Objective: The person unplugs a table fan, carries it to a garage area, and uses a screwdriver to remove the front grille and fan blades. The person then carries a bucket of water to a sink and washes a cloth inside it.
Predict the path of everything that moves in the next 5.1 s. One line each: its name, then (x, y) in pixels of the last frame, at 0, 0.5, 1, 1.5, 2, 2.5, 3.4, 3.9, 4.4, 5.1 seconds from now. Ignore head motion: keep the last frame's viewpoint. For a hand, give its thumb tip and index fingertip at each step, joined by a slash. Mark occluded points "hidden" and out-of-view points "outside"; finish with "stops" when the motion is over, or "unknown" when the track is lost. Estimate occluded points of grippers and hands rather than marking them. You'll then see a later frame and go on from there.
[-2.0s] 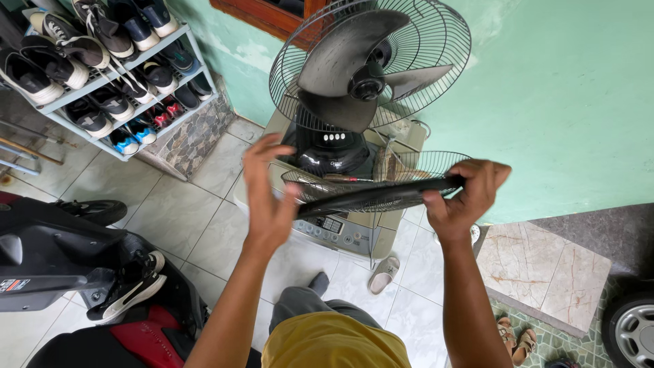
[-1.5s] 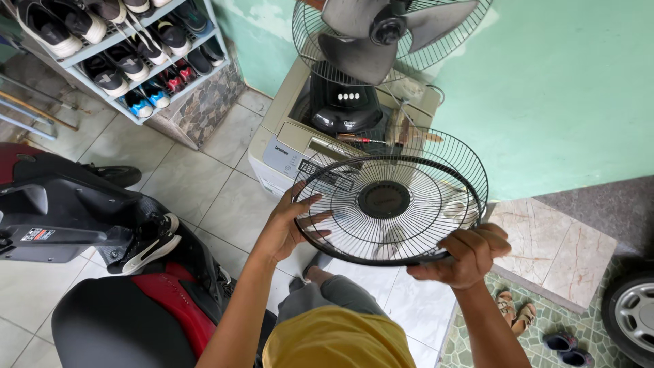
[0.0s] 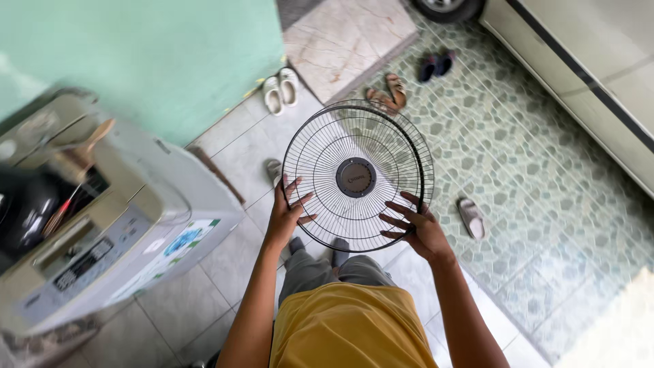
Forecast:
round wire fan grille: (357, 177) (436, 189) (476, 232) (522, 296) (568, 328) (589, 334) outside outside stops
left hand: (300, 208)/(285, 174) (402, 230)/(412, 203) (451, 263)/(476, 258) (517, 306)/(534, 303) (574, 321)/(578, 318) (618, 319)/(617, 315) outside/(636, 367) (612, 351)/(618, 346) outside outside
right hand: (407, 212)/(403, 194) (441, 234)/(455, 227) (463, 268)/(474, 272) (515, 318)/(525, 328) (568, 353)/(584, 361) (588, 356)/(600, 363) outside (570, 348)/(590, 357) outside outside

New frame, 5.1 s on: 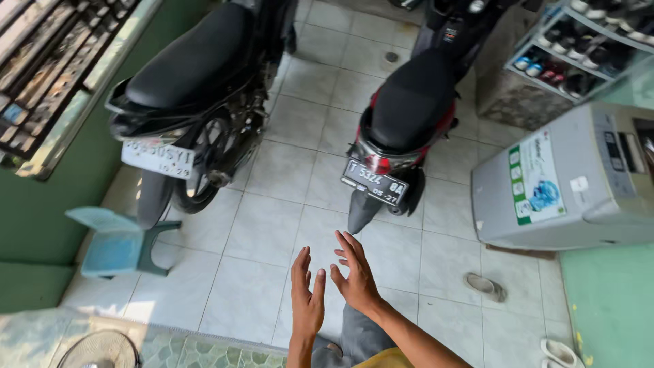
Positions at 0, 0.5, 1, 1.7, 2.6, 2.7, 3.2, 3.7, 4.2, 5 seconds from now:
left hand: (319, 270)/(304, 248) (557, 231)/(548, 208) outside outside outside outside outside outside stops
right hand: (332, 267)/(337, 233) (559, 239)/(594, 220) outside outside outside outside outside outside outside outside

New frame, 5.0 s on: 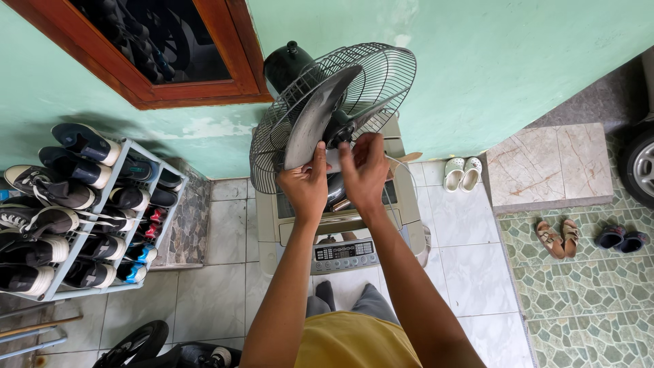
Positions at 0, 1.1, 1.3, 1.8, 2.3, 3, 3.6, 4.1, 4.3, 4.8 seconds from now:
black fan blade lock cap: (344, 137) (344, 139) (344, 138) (345, 139) (345, 139) (345, 139) (344, 141) (346, 140) (347, 142) (366, 151)
right hand: (346, 137)/(354, 146) (349, 141)/(356, 143) (357, 137)/(352, 152) (346, 143)/(354, 144) (356, 137)/(351, 152) (352, 142)/(356, 143) (350, 137)/(351, 143) (344, 144)/(355, 137) (339, 149)/(353, 141) (367, 159)/(372, 148)

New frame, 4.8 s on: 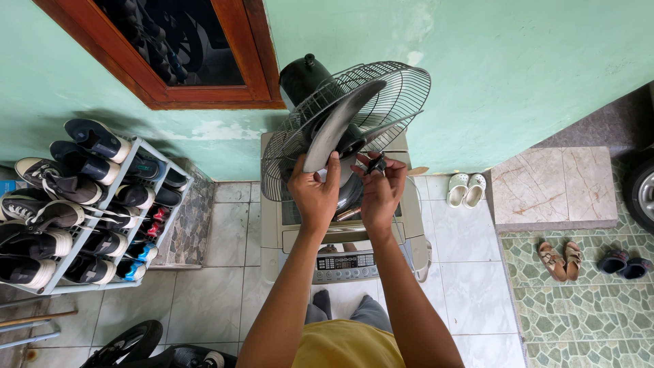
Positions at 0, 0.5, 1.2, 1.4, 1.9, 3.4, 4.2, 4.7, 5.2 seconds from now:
dark three-blade fan propeller: (346, 130) (349, 128) (353, 130) (356, 141) (356, 148) outside outside outside outside
left hand: (338, 155)/(333, 154) (350, 153)/(337, 145) (351, 158)/(349, 154) (350, 165)/(347, 157) (357, 173)/(350, 160) (587, 361)/(573, 361) outside outside outside
right hand: (377, 173)/(383, 162) (356, 147)/(354, 143) (352, 149)/(350, 145) (355, 154)/(351, 147) (362, 160)/(355, 155) outside outside outside outside

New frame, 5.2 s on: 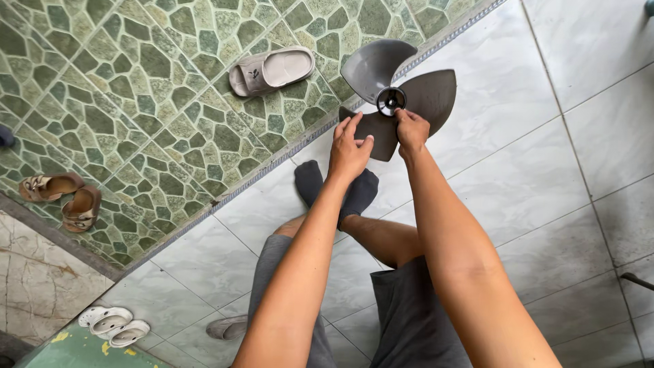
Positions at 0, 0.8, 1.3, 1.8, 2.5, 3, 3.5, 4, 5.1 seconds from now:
dark three-blade fan propeller: (391, 101) (391, 21) (391, 21) (391, 21) hidden hidden hidden hidden hidden
black fan blade lock cap: hidden (409, 83) (396, 90) (396, 90) hidden hidden hidden hidden hidden
left hand: (370, 139)/(361, 113) (380, 83)/(371, 61) (321, 175)/(302, 146) outside outside outside outside outside outside
right hand: (398, 109)/(400, 111) (422, 75)/(422, 69) (409, 150)/(413, 131) outside outside outside outside outside outside

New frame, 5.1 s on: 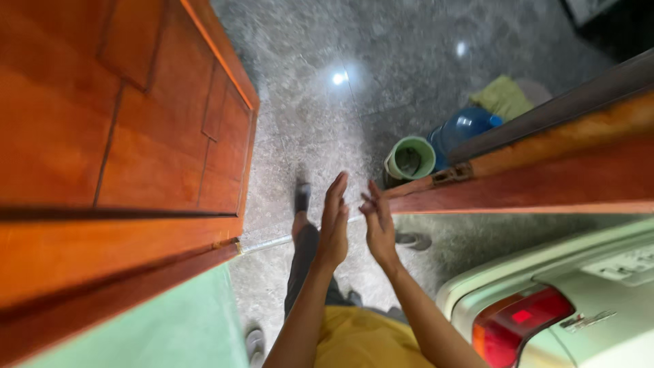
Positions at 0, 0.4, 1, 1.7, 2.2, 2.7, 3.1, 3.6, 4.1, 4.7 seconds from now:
green bucket with cloth: (411, 160) (411, 160) (410, 165) (403, 62) outside outside outside outside outside outside
left hand: (346, 206)/(344, 176) (391, 108)/(391, 103) (394, 140)/(393, 136) (386, 69)/(381, 53) outside outside outside outside outside outside
right hand: (367, 208)/(372, 184) (391, 142)/(394, 141) (396, 176)/(388, 171) (400, 96)/(404, 97) outside outside outside outside outside outside

